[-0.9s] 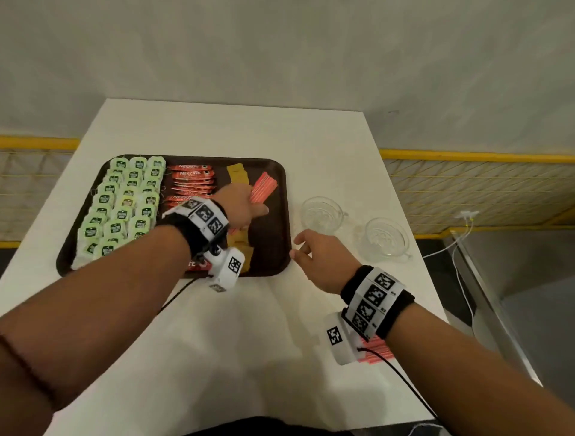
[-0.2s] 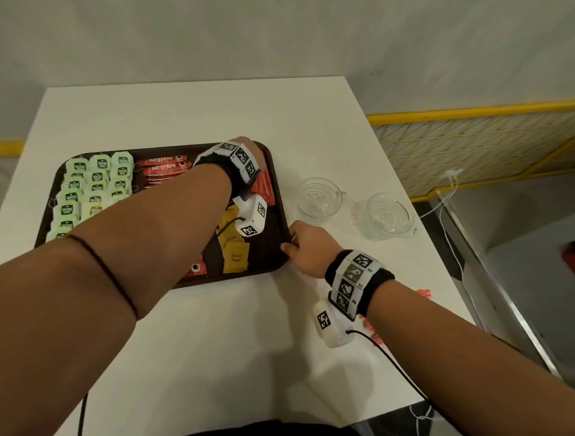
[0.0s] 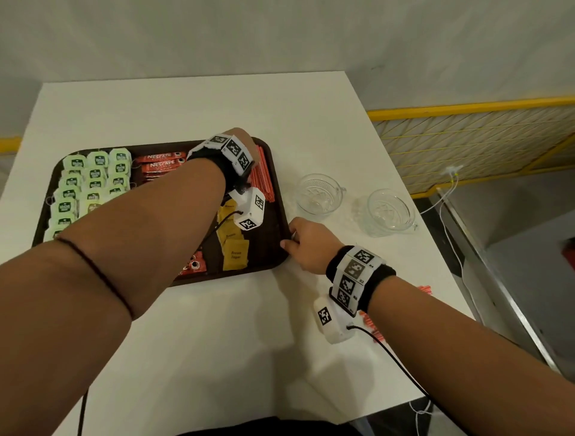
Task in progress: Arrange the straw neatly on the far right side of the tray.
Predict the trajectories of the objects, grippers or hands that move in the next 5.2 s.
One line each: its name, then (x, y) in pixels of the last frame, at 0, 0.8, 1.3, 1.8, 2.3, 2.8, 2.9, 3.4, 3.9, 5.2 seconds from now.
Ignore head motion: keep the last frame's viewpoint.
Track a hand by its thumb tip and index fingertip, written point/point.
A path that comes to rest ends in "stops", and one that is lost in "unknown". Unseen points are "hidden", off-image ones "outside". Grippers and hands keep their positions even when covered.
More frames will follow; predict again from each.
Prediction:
bundle of red straws: (263, 177) (259, 160) (250, 169) stops
bundle of red straws: (382, 319) (382, 319) (382, 319) (383, 302) (377, 298) (375, 277) (371, 261) (322, 256) (303, 222) (265, 199)
left hand: (252, 170)/(251, 170) (281, 182)/(258, 160) (330, 232)/(311, 219) (403, 329)/(387, 295) (387, 303)/(373, 297) (377, 291)/(373, 287) (375, 280)/(376, 281) (337, 278)/(344, 270) (323, 250)/(317, 248) (256, 214)/(254, 211)
right hand: (282, 240)/(290, 237) (330, 254)/(327, 241) (421, 315)/(405, 266) (410, 315)/(405, 301) (403, 303)/(400, 299) (404, 286)/(398, 284) (403, 273)/(399, 268) (329, 269)/(326, 256) (299, 220)/(300, 218) (285, 246)/(288, 248)

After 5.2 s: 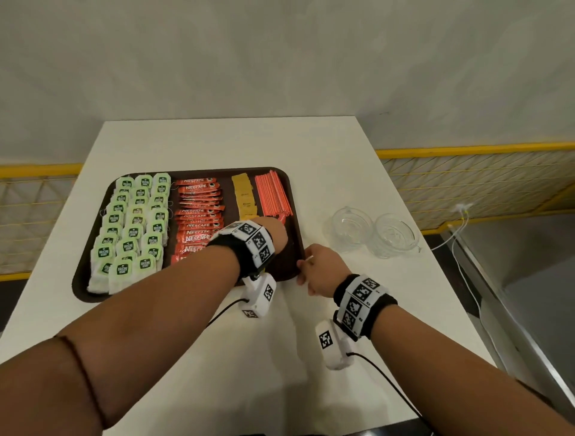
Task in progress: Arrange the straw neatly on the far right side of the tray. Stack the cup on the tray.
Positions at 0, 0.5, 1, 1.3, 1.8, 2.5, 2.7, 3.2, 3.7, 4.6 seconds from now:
bundle of red straws: (282, 221) (288, 252) (282, 239) (262, 228) stops
brown tray with sachets: (191, 230) (191, 230) (191, 230) (191, 230) (188, 227) (160, 204) stops
clear glass cup: (351, 227) (351, 227) (351, 227) (351, 227) (351, 227) (351, 227) (351, 227) (351, 227) (348, 219) (271, 159)
clear glass cup: (394, 236) (394, 236) (394, 236) (394, 236) (394, 236) (394, 236) (394, 236) (394, 236) (391, 232) (280, 199)
left hand: (275, 231)/(272, 229) (281, 240)/(278, 245) (278, 242)/(268, 235) (251, 217)/(249, 217) (71, 256)/(70, 252) (48, 229)/(43, 233) (72, 216)/(67, 201) (329, 241)/(320, 207) (351, 240)/(345, 196) (274, 177)/(269, 144)
right hand: (299, 261)/(302, 263) (299, 261)/(302, 261) (299, 261)/(301, 254) (297, 260)/(301, 252) (291, 256)/(289, 248) (255, 227)/(253, 225) (251, 228)/(260, 225) (356, 229)/(363, 196) (390, 255)/(393, 210) (288, 218)/(278, 180)

